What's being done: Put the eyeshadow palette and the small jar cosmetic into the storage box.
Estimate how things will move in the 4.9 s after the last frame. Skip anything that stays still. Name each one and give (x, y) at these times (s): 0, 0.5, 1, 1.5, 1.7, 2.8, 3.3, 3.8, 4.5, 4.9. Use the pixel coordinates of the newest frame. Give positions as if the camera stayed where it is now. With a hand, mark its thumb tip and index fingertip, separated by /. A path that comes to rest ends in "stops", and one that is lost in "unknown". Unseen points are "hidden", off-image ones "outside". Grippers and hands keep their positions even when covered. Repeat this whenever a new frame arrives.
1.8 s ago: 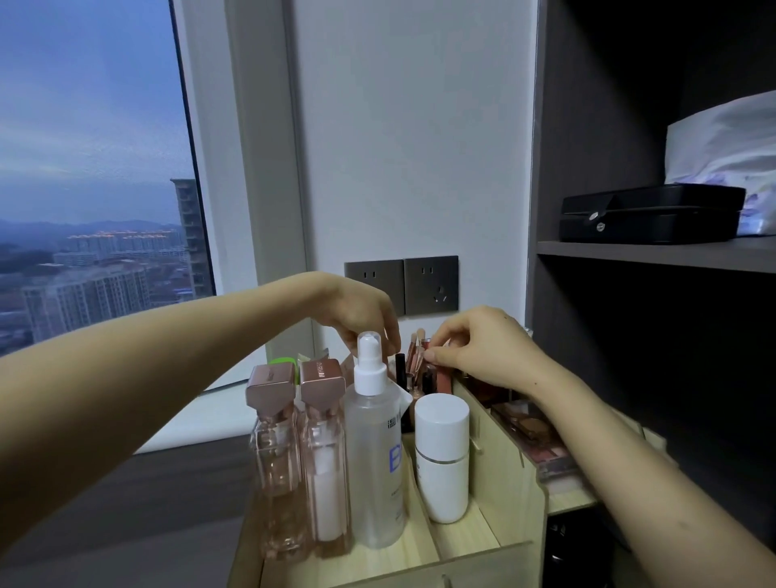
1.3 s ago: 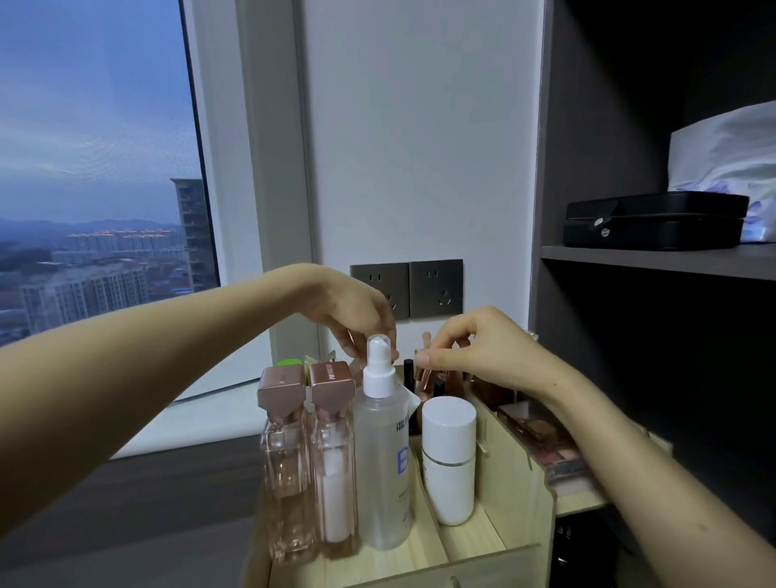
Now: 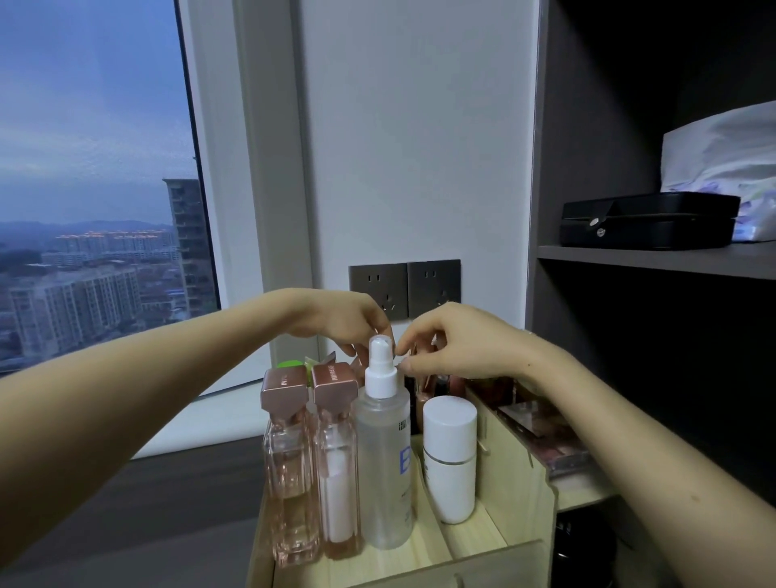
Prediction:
white squeeze tube: (401, 405) (401, 405) (401, 405) (401, 405) (401, 405) (401, 405) (401, 405) (376, 420) (363, 390) (363, 390)
slim black makeup pen: hidden (414, 394) (415, 385) (415, 387) (414, 385) hidden hidden hidden (406, 364) (409, 368)
left hand: (370, 341)/(387, 359) (388, 368)/(393, 378) (393, 377)/(389, 375) (408, 356)/(401, 354) (401, 355)/(402, 349) (352, 317)/(365, 318) (366, 290)/(371, 295) (361, 277)/(372, 281) (363, 322)/(377, 330) (373, 358)/(362, 368)
right hand: (391, 364)/(391, 359) (403, 361)/(398, 355) (408, 361)/(398, 355) (412, 353)/(406, 348) (409, 347)/(404, 348) (390, 366)/(386, 368) (386, 338)/(382, 334) (356, 347)/(396, 357) (380, 329)/(388, 343) (392, 319)/(400, 335)

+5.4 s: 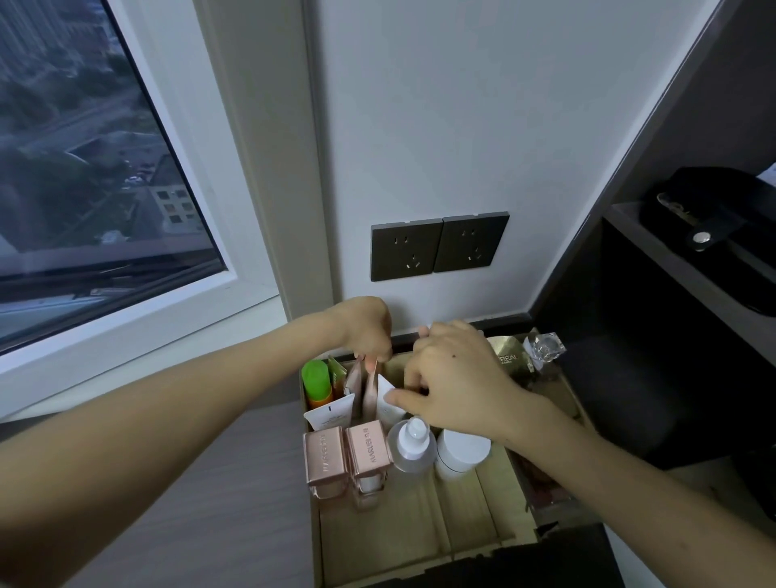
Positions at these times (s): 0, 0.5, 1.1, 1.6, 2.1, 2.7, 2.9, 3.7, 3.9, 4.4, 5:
white squeeze tube: (388, 404) (393, 379) stops
slim black makeup pen: hidden hidden (433, 374) (433, 374) (425, 376) (426, 381) (426, 380) (417, 405) stops
pink lip gloss tube: hidden hidden (456, 383) (454, 377) (454, 377) (449, 366) (443, 373) stops
left hand: (380, 349)/(383, 359) (377, 349)/(381, 363) (388, 314)/(394, 320) (427, 335)/(423, 341) (419, 344)/(426, 339) (422, 363)/(431, 336) (420, 356)/(433, 331) (370, 305)/(376, 311) (294, 355)/(304, 364) outside/(322, 480) outside/(346, 471)
right hand: (389, 387)/(424, 398) (406, 381)/(421, 371) (454, 355)/(459, 365) (463, 359)/(467, 363) (451, 393)/(459, 388) (451, 371)/(455, 372) (466, 361)/(465, 363) (498, 433)/(496, 442) (513, 513)/(522, 546) (492, 547)/(494, 562) (496, 518)/(488, 525)

